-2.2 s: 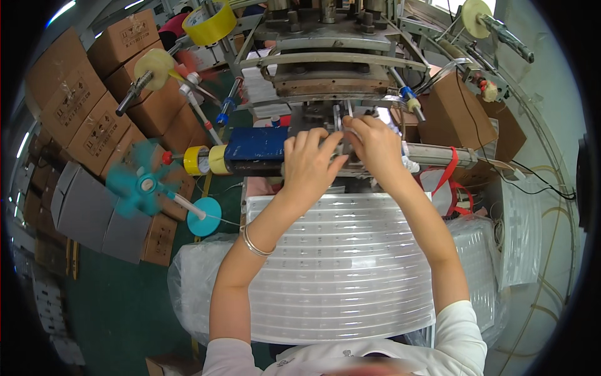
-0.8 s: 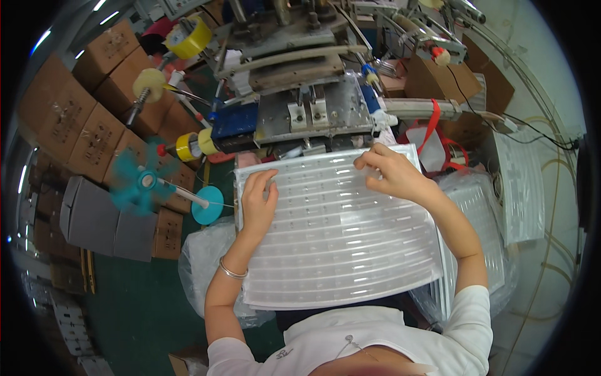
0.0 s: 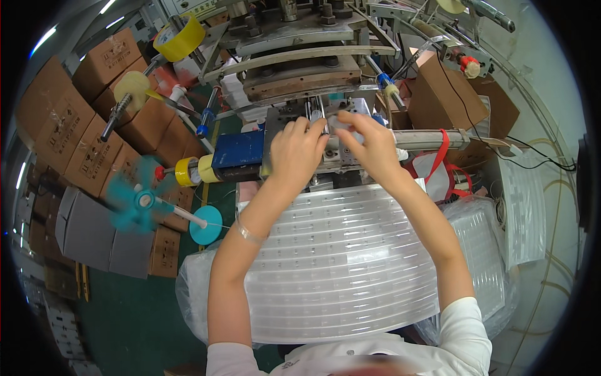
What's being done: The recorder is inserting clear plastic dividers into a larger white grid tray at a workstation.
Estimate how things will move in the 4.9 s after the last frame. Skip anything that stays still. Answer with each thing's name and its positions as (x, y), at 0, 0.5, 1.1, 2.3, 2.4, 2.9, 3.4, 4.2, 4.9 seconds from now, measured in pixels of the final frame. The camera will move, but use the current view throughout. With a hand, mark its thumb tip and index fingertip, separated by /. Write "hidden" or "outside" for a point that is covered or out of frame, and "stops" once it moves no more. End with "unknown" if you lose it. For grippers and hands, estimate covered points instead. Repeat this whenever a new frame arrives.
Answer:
clear plastic piece: (316, 117) (368, 234) (401, 249) hidden hidden hidden hidden hidden hidden
clear plastic piece: (338, 125) (327, 122) (327, 122) (327, 122) (327, 122) (327, 122) (324, 145) (338, 237) (317, 224)
clear plastic piece: hidden hidden hidden (414, 238) (403, 235) (378, 217) (343, 134) (333, 126) (333, 126)
clear plastic piece: hidden hidden hidden hidden hidden hidden hidden (399, 239) (384, 197)
left hand: (323, 145)/(319, 128) (353, 245)/(358, 230) (379, 259)/(390, 249) (339, 266)/(348, 247) (329, 268)/(334, 249) (295, 210)/(290, 189) (332, 156)/(326, 139) (332, 233)/(335, 223) (322, 227)/(326, 215)
right hand: (342, 135)/(344, 120) (346, 139)/(347, 123) (399, 248)/(393, 245) (420, 233)/(417, 227) (406, 228)/(401, 222) (376, 225)/(375, 207) (345, 141)/(348, 127) (409, 238)/(404, 230) (385, 194)/(381, 187)

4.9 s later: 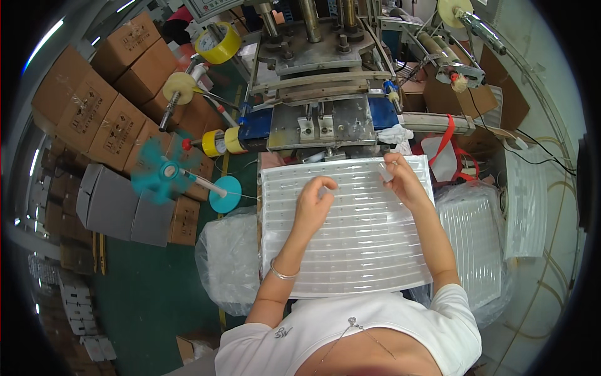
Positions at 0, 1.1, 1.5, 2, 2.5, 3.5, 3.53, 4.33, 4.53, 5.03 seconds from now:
clear plastic piece: (315, 112) (343, 181) (399, 208) hidden hidden hidden hidden hidden hidden hidden
clear plastic piece: (386, 172) (335, 104) (335, 104) (335, 104) (306, 110) (391, 203) (400, 207) hidden hidden hidden
clear plastic piece: hidden hidden (410, 203) (415, 174) (367, 138) (341, 106) stops
left hand: (330, 194)/(333, 184) (354, 186)/(346, 172) (393, 223)/(397, 215) (385, 205)/(388, 198) (323, 134)/(315, 120) (393, 205)/(390, 194) (399, 211)/(398, 199) (422, 221)/(424, 217) (400, 201)/(407, 187) (220, 175)/(218, 167)
right hand: (387, 170)/(384, 163) (357, 119)/(362, 99) (415, 210)/(409, 205) (409, 183)/(410, 175) (370, 146)/(370, 132) (411, 138)/(415, 125) (418, 143)/(421, 131) (450, 193)/(448, 187) (427, 188)/(426, 180) (295, 240)/(282, 233)

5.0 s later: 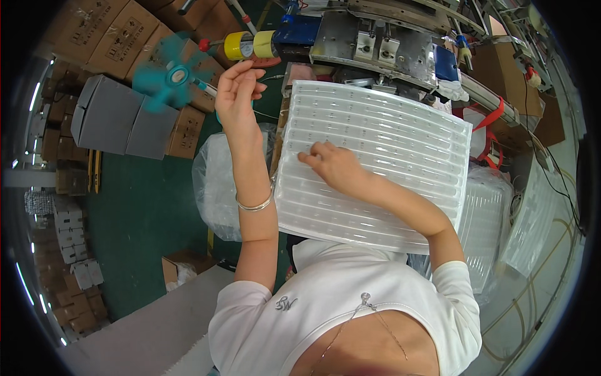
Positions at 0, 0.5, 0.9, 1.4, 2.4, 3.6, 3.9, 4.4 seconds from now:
clear plastic piece: (379, 30) (394, 25) (380, 54) (231, 119) hidden hidden hidden hidden
clear plastic piece: (302, 162) (425, 99) (425, 29) (391, 23) (391, 23) (300, 155) hidden hidden
clear plastic piece: hidden hidden hidden hidden (451, 99) (410, 28) stops
clear plastic piece: hidden hidden hidden hidden hidden (313, 148) (324, 149) (465, 80)
left hand: (253, 71)/(252, 62) (393, 57)/(388, 37) (381, 67)/(378, 50) (220, 119)/(239, 116) (375, 93)/(379, 80) (295, 170)/(297, 158) (293, 168)/(295, 152) (311, 170)/(318, 161)
right hand: (320, 168)/(307, 156) (412, 111)/(415, 97) (417, 43)/(420, 34) (343, 124)/(338, 108) (430, 108)/(431, 96) (331, 168)/(320, 161) (332, 168)/(324, 158) (395, 121)/(395, 113)

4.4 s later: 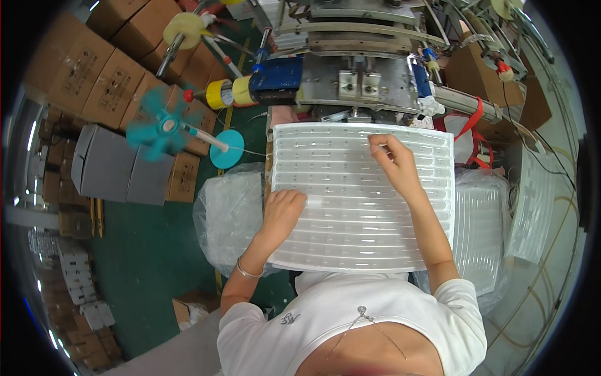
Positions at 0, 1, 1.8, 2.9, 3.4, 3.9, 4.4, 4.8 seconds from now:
clear plastic piece: (360, 66) (305, 108) hidden hidden hidden hidden hidden hidden
clear plastic piece: (378, 149) (367, 55) (277, 133) (354, 56) (338, 115) (316, 179) (335, 194) hidden
clear plastic piece: hidden hidden (309, 209) (414, 83) (362, 59) (342, 72) stops
clear plastic piece: hidden hidden hidden hidden hidden hidden (350, 195) (415, 141)
left hand: (301, 209)/(305, 199) (325, 102)/(324, 94) (215, 310)/(222, 320) (371, 77)/(359, 58) (341, 122)/(334, 104) (320, 186)/(315, 169) (332, 207)/(331, 199) (335, 204)/(343, 193)
right hand: (372, 151)/(371, 142) (380, 61)/(382, 53) (340, 209)/(325, 201) (401, 93)/(401, 79) (383, 64)/(385, 55) (370, 172)/(364, 161) (357, 199)/(353, 191) (413, 143)/(412, 136)

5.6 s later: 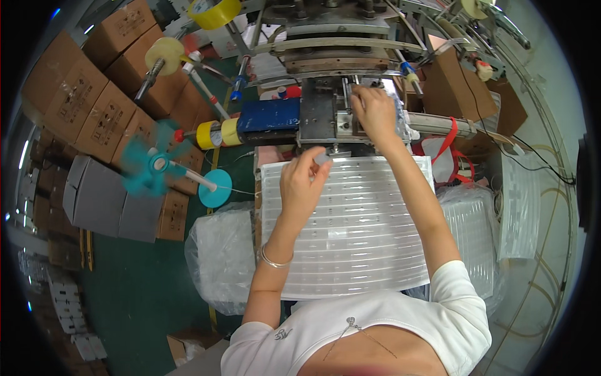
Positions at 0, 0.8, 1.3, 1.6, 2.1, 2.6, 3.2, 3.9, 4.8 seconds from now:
clear plastic piece: (322, 160) (303, 201) (318, 187) hidden hidden hidden hidden hidden hidden
clear plastic piece: (353, 94) (354, 108) (354, 108) (321, 97) (347, 173) (347, 222) hidden hidden hidden
clear plastic piece: hidden (346, 234) (370, 191) (394, 162) (355, 91) (354, 99) (354, 99) (354, 99) (332, 212)
clear plastic piece: hidden hidden hidden hidden hidden hidden (364, 226) (403, 151) (349, 100)
left hand: (331, 163)/(324, 151) (284, 200)/(294, 192) (311, 192)/(315, 183) (332, 128)/(325, 114) (345, 186)/(346, 172) (335, 236)/(342, 227) (342, 237)/(348, 225) (347, 159)/(341, 138) (345, 226)/(367, 203)
right hand: (354, 98)/(357, 91) (359, 238)/(350, 233) (367, 198)/(369, 193) (389, 169)/(386, 157) (352, 104)/(352, 95) (374, 125)/(378, 104) (376, 233)/(367, 230) (403, 157)/(401, 152) (369, 117)/(373, 99)

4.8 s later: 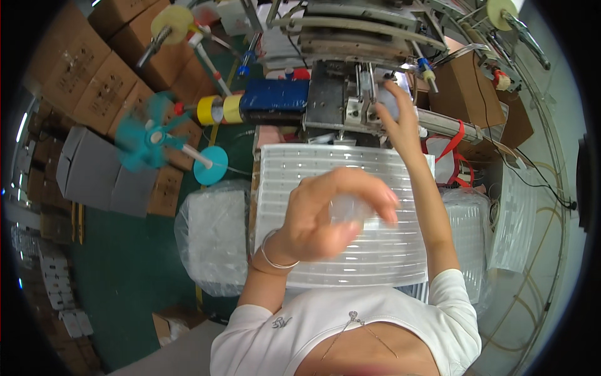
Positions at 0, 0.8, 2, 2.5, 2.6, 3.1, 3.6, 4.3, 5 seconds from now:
clear plastic piece: (350, 210) (337, 321) hidden hidden hidden hidden hidden hidden hidden
clear plastic piece: (365, 83) (365, 83) (369, 160) (378, 218) (380, 217) hidden hidden hidden hidden
clear plastic piece: hidden (385, 221) (365, 82) (360, 86) (360, 86) (360, 86) (360, 86) (312, 215) hidden
clear plastic piece: hidden hidden hidden (409, 211) (406, 221) (437, 180) (456, 151) (386, 79) (418, 109)
left hand: (357, 224)/(383, 201) (352, 322)/(375, 325) (364, 167)/(364, 147) (362, 228)/(368, 222) (361, 228)/(368, 222) (374, 227)/(382, 219) (350, 119)/(346, 102) (308, 229)/(326, 194) (327, 288)/(349, 273)
right hand: (380, 107)/(386, 90) (392, 222)/(386, 218) (365, 89)/(369, 78) (397, 212)/(395, 208) (397, 226)/(395, 221) (414, 184)/(417, 172) (424, 142)/(419, 141) (365, 93)/(371, 81) (414, 230)/(408, 224)

